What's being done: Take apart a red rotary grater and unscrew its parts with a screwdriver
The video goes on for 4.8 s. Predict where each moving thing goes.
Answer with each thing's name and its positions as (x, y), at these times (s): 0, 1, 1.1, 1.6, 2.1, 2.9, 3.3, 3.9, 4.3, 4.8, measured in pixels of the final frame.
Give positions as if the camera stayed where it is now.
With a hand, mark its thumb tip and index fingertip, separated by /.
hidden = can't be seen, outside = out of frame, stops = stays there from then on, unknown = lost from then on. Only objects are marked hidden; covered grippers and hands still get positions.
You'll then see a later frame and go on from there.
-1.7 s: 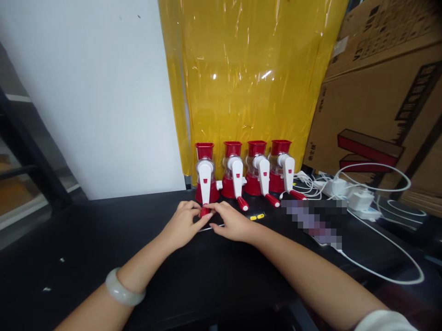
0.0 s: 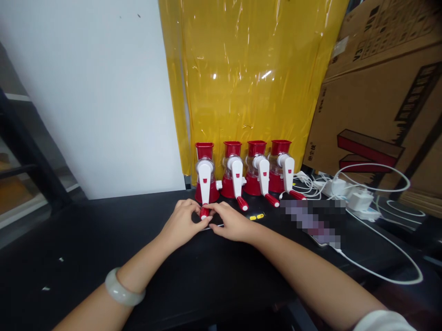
white crank handle with red grip: (204, 190) (204, 190) (204, 190) (200, 193) (169, 198) (150, 204) stops
red grater base: (206, 196) (206, 196) (206, 196) (209, 194) (196, 199) (185, 217) stops
clear plastic grater housing: (204, 168) (204, 168) (204, 168) (205, 170) (194, 170) (184, 187) stops
red food pusher: (204, 150) (204, 150) (204, 150) (204, 151) (192, 152) (182, 164) (183, 164) (174, 144) (175, 129) (189, 113)
perforated metal grating drum: hidden hidden hidden hidden (195, 168) (184, 187) stops
left hand: (210, 217)/(200, 219) (204, 202)/(194, 197) (208, 196)/(194, 183) (215, 166)/(194, 155) (195, 170)/(182, 153) (174, 190)/(184, 168) (177, 164)/(175, 161) (166, 145)/(167, 141) (158, 130)/(159, 130) (162, 132)/(159, 102)
right hand: (211, 227)/(203, 208) (211, 223)/(204, 207) (211, 223)/(204, 208) (210, 223)/(208, 222) (210, 220)/(207, 215) (212, 219)/(206, 206) (212, 220)/(206, 208) (211, 221)/(204, 208) (214, 175)/(210, 151) (197, 117)/(198, 116)

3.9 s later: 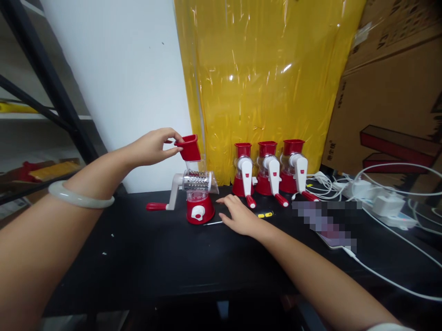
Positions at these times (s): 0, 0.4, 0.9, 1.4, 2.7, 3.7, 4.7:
clear plastic grater housing: (198, 181) (198, 181) (198, 181) (192, 182) (189, 182) (197, 181) (201, 183)
red food pusher: (189, 148) (189, 136) (202, 122) (207, 165) (204, 175) (199, 174) (199, 174)
left hand: (183, 149)/(183, 145) (175, 138)/(177, 138) (180, 139)/(177, 114) (185, 188)/(189, 171) (183, 186)/(185, 171) (182, 181)/(181, 179) (179, 181)/(182, 180)
right hand: (221, 215)/(216, 203) (221, 174)/(217, 154) (208, 124)/(209, 123) (207, 162)/(209, 158) (210, 163)/(206, 160) (197, 189)/(197, 187) (200, 187)/(199, 190)

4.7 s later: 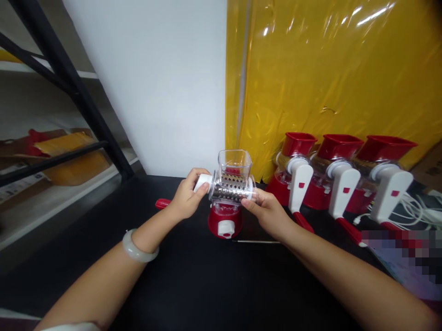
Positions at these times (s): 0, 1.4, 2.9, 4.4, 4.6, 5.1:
white crank handle with red grip: (192, 191) (183, 200) (188, 221) stops
perforated metal grating drum: (231, 188) (235, 187) (283, 160) hidden (250, 180) (247, 177)
left hand: (209, 183)/(209, 178) (187, 167)/(194, 180) (215, 197)/(204, 194) (229, 177)/(226, 171) (230, 178)/(226, 170) unknown
right hand: (240, 199)/(235, 198) (241, 199)/(238, 194) (271, 147)/(277, 154) unknown

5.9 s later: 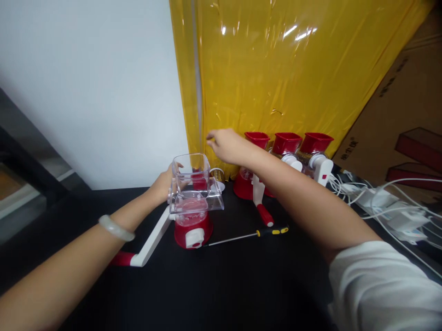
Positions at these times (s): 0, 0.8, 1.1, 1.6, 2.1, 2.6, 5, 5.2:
red grater base: (193, 233) (195, 233) (194, 233) (194, 233) (193, 232) (191, 225) (122, 194) (122, 194)
clear plastic grater housing: (193, 190) (193, 198) (192, 197) (191, 195) (189, 191) (212, 180) (215, 201) (205, 200)
left hand: (190, 181)/(183, 169) (187, 234)/(180, 222) (187, 232)/(180, 223) (187, 231)/(178, 226) (184, 228)/(188, 208) (191, 230)/(197, 188) (167, 237)/(158, 230) (156, 240)/(148, 241)
right hand: (206, 143)/(206, 143) (163, 173)/(172, 165) (166, 174)/(171, 167) (173, 181)/(167, 174) (176, 188)/(178, 158) (210, 172)/(199, 138) (213, 194)/(202, 165) (202, 195)/(188, 165)

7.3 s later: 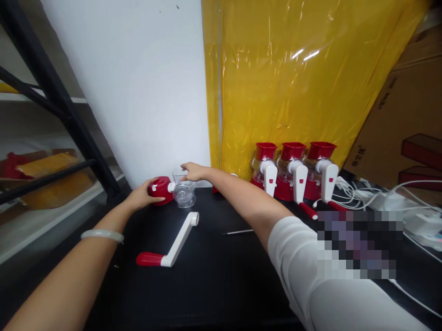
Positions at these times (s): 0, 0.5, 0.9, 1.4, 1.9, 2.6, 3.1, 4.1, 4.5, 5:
white crank handle with red grip: (179, 243) (179, 243) (179, 243) (184, 230) (207, 204) (195, 205) (201, 207) (202, 208) (205, 211) (205, 213)
black and yellow screwdriver: (249, 231) (249, 231) (249, 231) (249, 231) (268, 234) (260, 196) (264, 200) (261, 201) stops
right hand: (181, 183)/(179, 168) (182, 183)/(179, 167) (208, 183)/(201, 166) (297, 219)/(297, 217) (287, 237)/(286, 227) (277, 199)/(278, 197) (281, 203)/(282, 202) (278, 200)/(279, 198) (285, 191)/(280, 201) (281, 194)/(279, 201)

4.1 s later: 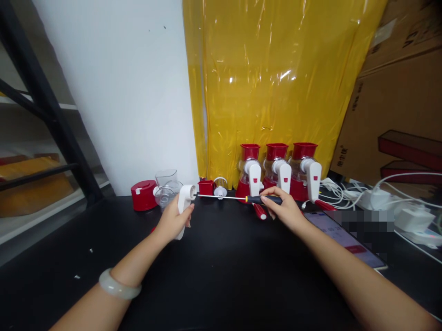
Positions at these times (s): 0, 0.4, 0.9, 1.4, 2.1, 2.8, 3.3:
right hand: (260, 197)/(263, 197) (267, 188)/(264, 201) (264, 192)/(263, 201) (263, 193)/(263, 199) stops

